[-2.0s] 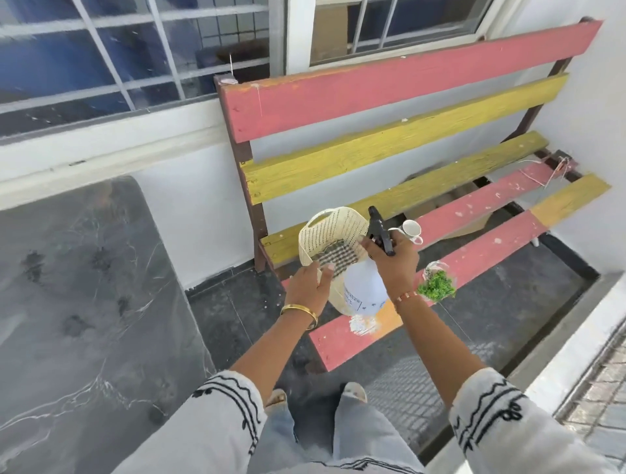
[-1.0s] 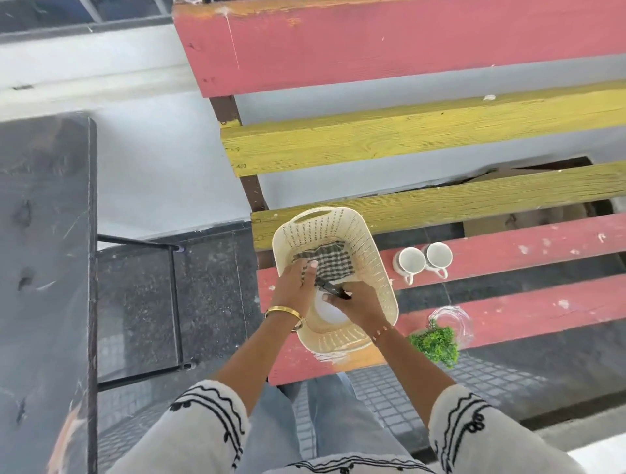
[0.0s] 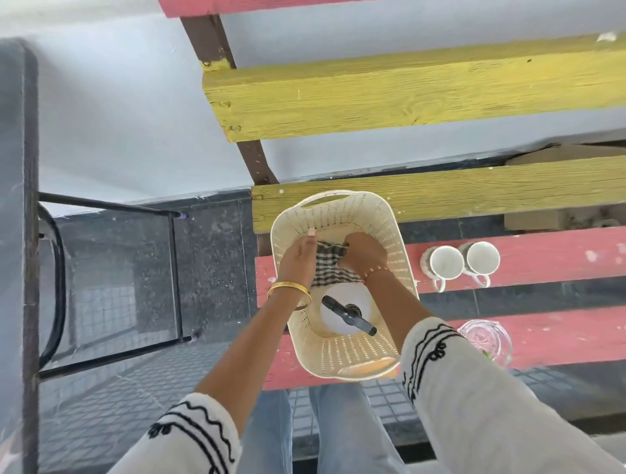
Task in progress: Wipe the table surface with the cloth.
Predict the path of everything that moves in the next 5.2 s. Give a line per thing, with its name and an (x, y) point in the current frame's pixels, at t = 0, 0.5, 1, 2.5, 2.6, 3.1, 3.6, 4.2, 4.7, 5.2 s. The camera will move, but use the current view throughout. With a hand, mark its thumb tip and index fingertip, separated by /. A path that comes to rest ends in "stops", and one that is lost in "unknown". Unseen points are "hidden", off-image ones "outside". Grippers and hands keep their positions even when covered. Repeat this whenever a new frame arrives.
black and white checkered cloth: (331, 265) (307, 228) outside outside outside outside outside outside outside outside
left hand: (310, 229)/(318, 236) (269, 235)/(282, 248) outside outside outside outside outside outside outside outside
right hand: (345, 260)/(345, 254) (303, 234)/(317, 228) outside outside outside outside outside outside outside outside

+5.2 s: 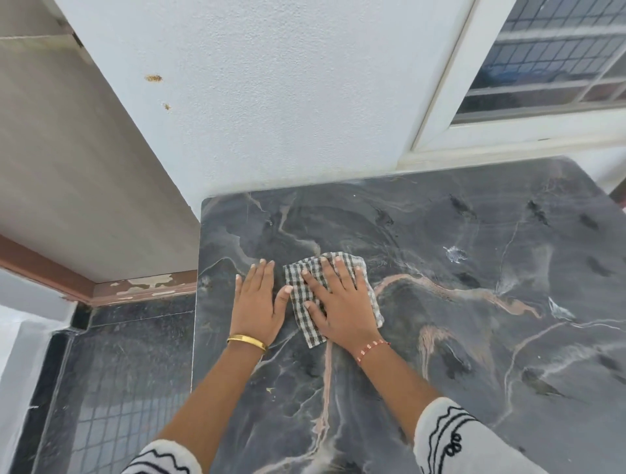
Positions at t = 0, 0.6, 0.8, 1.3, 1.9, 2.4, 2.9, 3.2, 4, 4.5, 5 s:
black and white checkered cloth: (332, 295) (328, 282) (316, 255) (298, 211) (220, 254) (222, 226) (296, 215) (361, 202) (393, 251) (431, 214) (446, 190)
left hand: (291, 284)/(269, 259) (279, 273)/(270, 247) (260, 260)/(253, 236) (209, 222)/(198, 212) (171, 228)/(161, 219) (180, 236)/(173, 221) (271, 217)/(252, 208) (348, 212)/(317, 203) (370, 228)/(349, 214) (432, 207)/(385, 199) (473, 192)/(422, 189)
right hand: (312, 301)/(312, 276) (301, 282)/(313, 263) (291, 251)/(303, 232) (276, 202)/(294, 181) (188, 265)/(190, 238) (196, 233)/(196, 208) (277, 218)/(274, 195) (343, 204)/(340, 182) (375, 258)/(371, 239) (417, 217)/(404, 196) (431, 194)/(423, 173)

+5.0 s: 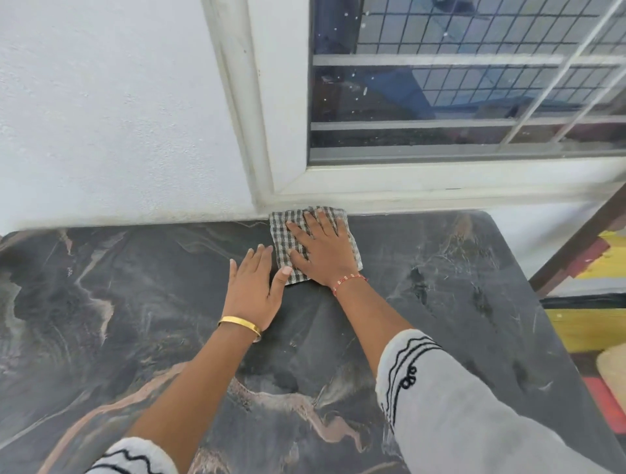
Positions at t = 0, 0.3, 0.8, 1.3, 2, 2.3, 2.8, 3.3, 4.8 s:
black and white checkered cloth: (314, 244) (378, 238) (442, 235) (486, 243) (486, 309) (395, 291) (307, 316) (429, 338) (357, 401)
left hand: (290, 265)/(268, 243) (360, 264)/(330, 238) (430, 257)/(406, 234) (452, 272)/(425, 246) (429, 305)/(412, 271) (331, 300)/(321, 267) (278, 300)/(268, 270) (419, 328)/(394, 290) (293, 421)/(294, 349)
right hand: (291, 248)/(290, 219) (356, 240)/(357, 212) (420, 234)/(423, 207) (467, 237)/(481, 216) (460, 294)/(486, 275) (367, 280)/(391, 257) (273, 325)/(281, 287) (402, 346)/(394, 300) (318, 388)/(350, 352)

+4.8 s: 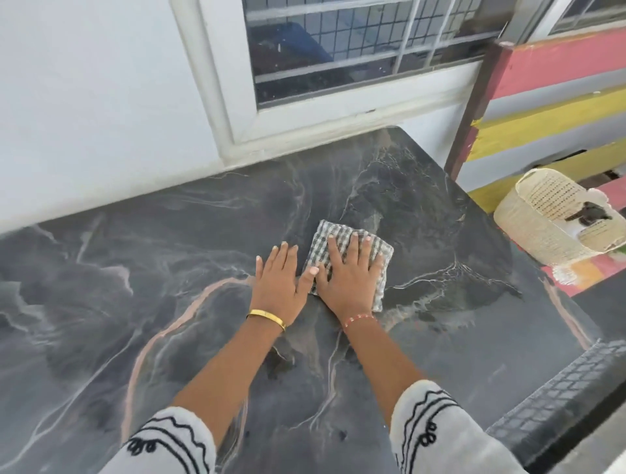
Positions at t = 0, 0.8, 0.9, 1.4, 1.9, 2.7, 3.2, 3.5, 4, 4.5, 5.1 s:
black and white checkered cloth: (349, 263) (443, 304) (477, 300) (553, 307) (515, 364) (387, 391) (399, 410) (406, 417) (362, 398) (318, 312) (247, 318)
left hand: (313, 269)/(294, 243) (423, 296)/(379, 266) (441, 289)/(401, 264) (519, 313)/(487, 283) (479, 356)/(437, 313) (338, 388)/(305, 343) (361, 406)/(331, 362) (372, 409)/(344, 363) (305, 364)/(283, 329) (267, 299)/(243, 275) (194, 306)/(174, 283)
right hand: (319, 264)/(333, 236) (424, 316)/(411, 284) (460, 310)/(444, 274) (529, 305)/(531, 276) (489, 355)/(499, 325) (422, 356)/(392, 366) (408, 382)/(405, 349) (381, 426)/(388, 387) (331, 392)/(345, 355) (285, 306)/(302, 276) (210, 337)/(218, 303)

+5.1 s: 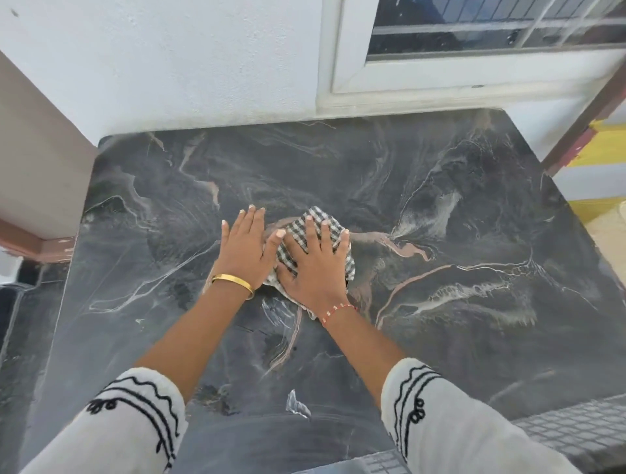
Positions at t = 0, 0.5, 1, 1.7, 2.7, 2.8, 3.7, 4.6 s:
black and white checkered cloth: (313, 256) (369, 350) (326, 422) (301, 341) (233, 377) (235, 392) (178, 435) (200, 280)
left hand: (275, 230)/(259, 207) (317, 329)/(310, 280) (269, 390)/(272, 338) (197, 360)/(218, 291) (96, 374)/(98, 318) (112, 384)/(110, 330) (121, 365)/(131, 317) (101, 260)/(110, 233)
right hand: (280, 261)/(289, 236) (342, 344)/(363, 305) (291, 401)/(335, 371) (271, 321)/(310, 299) (225, 348)/(237, 332) (208, 371)/(240, 327) (143, 417)/(190, 381) (176, 261)/(208, 240)

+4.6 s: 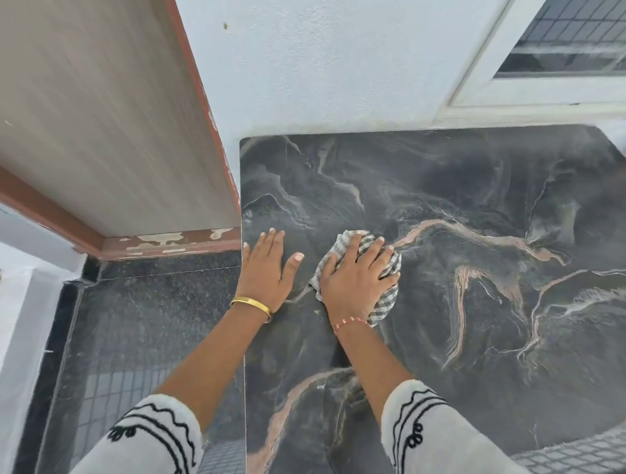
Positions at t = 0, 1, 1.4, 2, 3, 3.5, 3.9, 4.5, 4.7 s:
black and white checkered cloth: (357, 276) (329, 338) (398, 381) (275, 422) (458, 421) (421, 417) (388, 413) outside (371, 457)
left hand: (298, 252)/(279, 229) (276, 319)/(257, 282) (285, 402)/(270, 327) (219, 396)/(205, 354) (360, 402)/(331, 356) (360, 402)/(331, 356) (309, 400)/(289, 360) (307, 410)/(288, 366) (358, 426)/(333, 379)
right hand: (337, 257)/(360, 238) (296, 343)/(301, 302) (368, 372)/(385, 334) (231, 450)/(245, 386) (471, 379)/(441, 377) (402, 437)/(403, 383) (359, 417)/(389, 382) outside outside/(351, 466)

